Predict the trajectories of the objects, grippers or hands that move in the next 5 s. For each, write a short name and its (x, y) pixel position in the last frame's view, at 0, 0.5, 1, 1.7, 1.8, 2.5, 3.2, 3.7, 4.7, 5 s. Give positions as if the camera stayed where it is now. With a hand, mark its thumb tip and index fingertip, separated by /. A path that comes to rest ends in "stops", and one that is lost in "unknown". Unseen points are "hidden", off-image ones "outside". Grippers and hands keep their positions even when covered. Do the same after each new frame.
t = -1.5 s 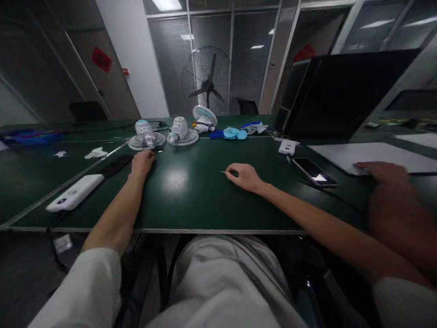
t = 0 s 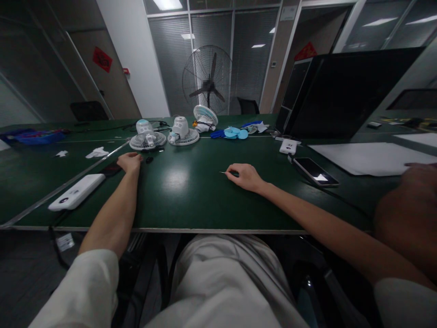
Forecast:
left hand: (141, 156)/(138, 155) (149, 158)/(146, 157) (148, 159)/(147, 156) (148, 159)/(145, 158) (148, 159)/(145, 158) (136, 161)/(134, 160) (139, 160)/(135, 159) unknown

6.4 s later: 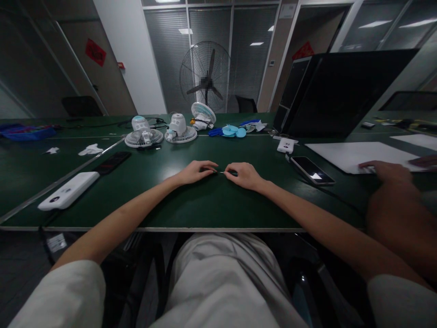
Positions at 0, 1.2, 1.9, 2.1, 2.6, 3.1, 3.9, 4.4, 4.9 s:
small black plastic part: (215, 171) (217, 175) (219, 176) (219, 176) (219, 176) (219, 175) (177, 161) (158, 155) (158, 155)
left hand: (212, 172)/(218, 166) (218, 178)/(219, 176) (220, 180)/(217, 179) (220, 180)/(218, 178) (219, 180)/(224, 168) (219, 179)/(219, 176) (163, 155)/(159, 154) (155, 153)/(154, 153) unknown
right hand: (226, 174)/(226, 175) (227, 176)/(226, 177) (225, 176)/(224, 177) (224, 175)/(224, 176) (227, 169)/(228, 171) stops

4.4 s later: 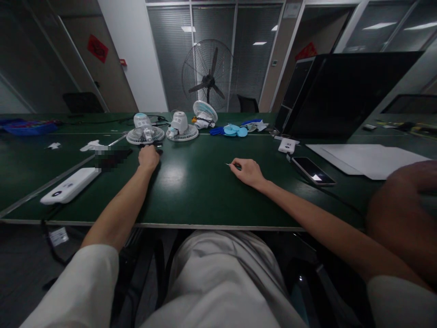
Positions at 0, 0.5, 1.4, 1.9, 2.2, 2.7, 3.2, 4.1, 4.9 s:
small black plastic part: (160, 153) (160, 153) (160, 153) (160, 151) (158, 151) (154, 150) (171, 155) (209, 165) (218, 169)

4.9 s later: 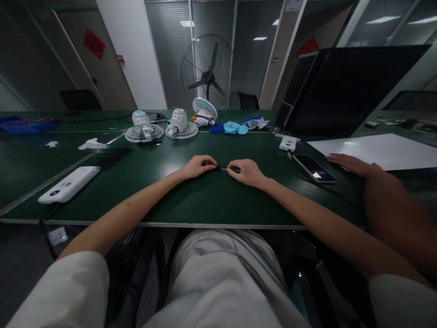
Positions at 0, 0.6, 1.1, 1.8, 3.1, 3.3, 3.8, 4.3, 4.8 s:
small black plastic part: (218, 167) (218, 168) (220, 169) (221, 170) (222, 169) (222, 170) (218, 166) (182, 157) (157, 150)
left hand: (216, 168)/(217, 167) (216, 168)/(217, 166) (219, 171)/(220, 169) (220, 171)/(221, 169) (220, 171)/(226, 164) (220, 173)/(226, 170) (213, 169)/(220, 166) (159, 151)/(156, 148) (148, 153)/(150, 149)
right hand: (228, 171)/(228, 171) (228, 171)/(228, 171) (228, 171)/(228, 171) (226, 171)/(225, 171) (230, 162)/(231, 164) stops

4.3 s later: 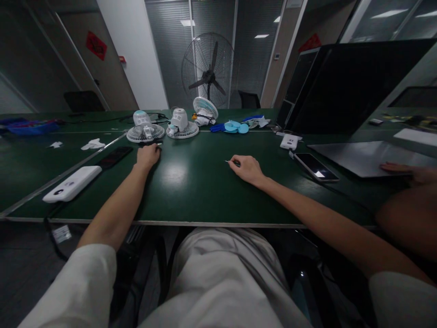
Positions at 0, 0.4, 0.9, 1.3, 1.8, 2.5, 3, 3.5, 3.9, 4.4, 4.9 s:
small black plastic part: (182, 156) (158, 150) (158, 150) (158, 150) (158, 150) (160, 147) (159, 148) (159, 148) (160, 149) (201, 158) (220, 166)
left hand: (159, 150)/(157, 148) (149, 152)/(151, 149) (147, 151)/(149, 151) (148, 146)/(149, 145) (153, 147)/(150, 146) (160, 149)/(158, 148) (158, 149)/(156, 148) (156, 150)/(156, 149) (159, 149)/(157, 149) (201, 159)/(200, 159) (217, 167)/(222, 166)

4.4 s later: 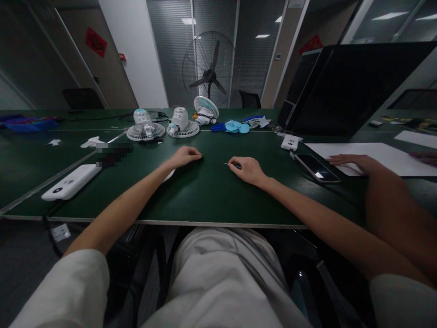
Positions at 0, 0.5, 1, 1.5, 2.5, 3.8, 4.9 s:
small black plastic part: (202, 158) (221, 165) stops
left hand: (202, 158)/(201, 158) (219, 167)/(223, 166) (218, 169)/(226, 167) (219, 169)/(226, 167) (221, 169)/(224, 168) (221, 170)/(221, 168) (218, 164)/(220, 163)

